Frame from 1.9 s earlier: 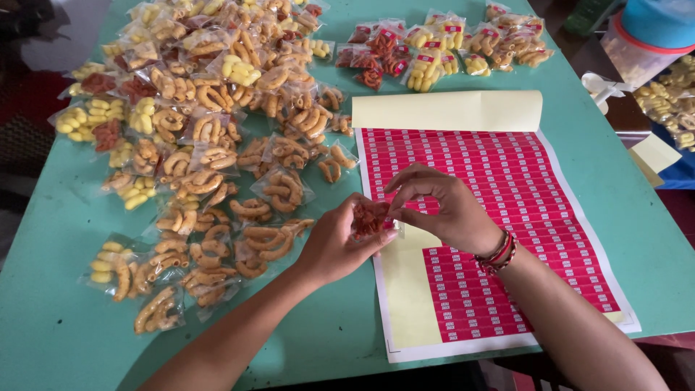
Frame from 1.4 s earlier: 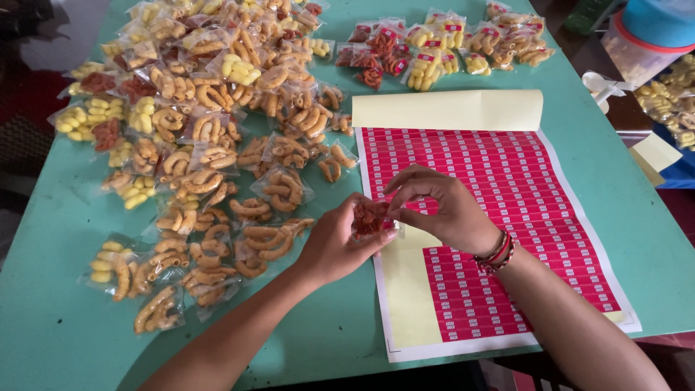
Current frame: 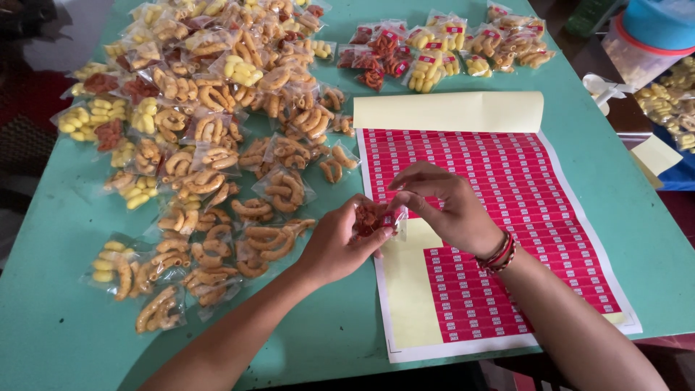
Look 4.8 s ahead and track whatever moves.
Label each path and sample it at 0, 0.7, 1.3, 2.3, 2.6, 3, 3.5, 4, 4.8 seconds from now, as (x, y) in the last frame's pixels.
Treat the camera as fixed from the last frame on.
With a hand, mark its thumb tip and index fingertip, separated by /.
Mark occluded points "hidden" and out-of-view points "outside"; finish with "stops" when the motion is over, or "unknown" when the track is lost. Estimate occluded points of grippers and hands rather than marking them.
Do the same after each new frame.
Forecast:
small red label sticker: (389, 219) (391, 217) (394, 230) (392, 237) (393, 236) (393, 229) hidden hidden (383, 204)
left hand: (389, 232)/(381, 218) (393, 236)/(381, 215) (394, 243)/(387, 222) (396, 254)/(391, 240) (397, 254)/(390, 243) (402, 244)/(393, 236) (395, 243)/(385, 236) (399, 247)/(385, 246) (374, 204)/(383, 206)
right hand: (398, 192)/(395, 211) (392, 201)/(386, 193) (387, 218)/(393, 215) (388, 227)/(398, 230) (389, 227)/(397, 229) (391, 221)/(394, 221) (385, 228)/(385, 222) (392, 235)/(393, 226) (378, 220)/(380, 204)

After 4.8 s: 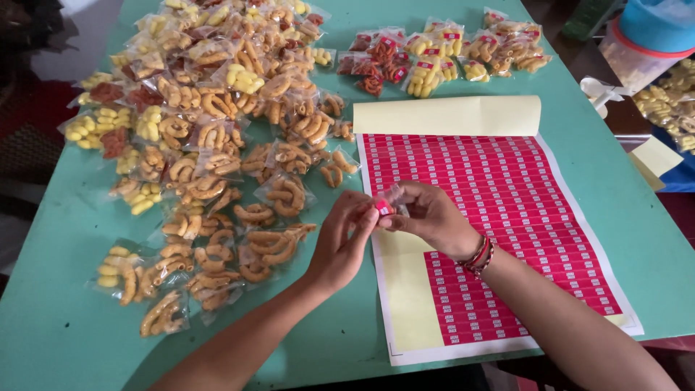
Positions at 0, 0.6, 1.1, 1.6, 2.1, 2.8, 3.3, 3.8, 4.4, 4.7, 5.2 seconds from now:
clear packet of red-brown snacks: (378, 212) (382, 219) (385, 219) (383, 218) (386, 220) (390, 218) (391, 216) (392, 214) (394, 191) (396, 190) (432, 135)
small red label sticker: (382, 207) hidden hidden hidden hidden hidden hidden hidden (399, 180) (402, 179) (437, 126)
left hand: (374, 207)/(382, 209) (386, 215)/(378, 216) (384, 215)/(381, 214) (382, 213)/(382, 211) (381, 214)/(385, 209) (375, 209)/(387, 208) (375, 208)/(388, 204) (370, 217)/(377, 217) (415, 328)/(410, 228) (414, 330)/(409, 227) (412, 333)/(409, 227)
right hand: (378, 223)/(380, 208) (386, 214)/(389, 206) (387, 221)/(388, 209) (387, 214)/(389, 207) (393, 214)/(392, 209) (397, 210)/(397, 206) (399, 207)/(396, 203) (396, 209)/(393, 199) (405, 189)/(397, 178) (410, 191)/(404, 175) (452, 134)/(452, 126)

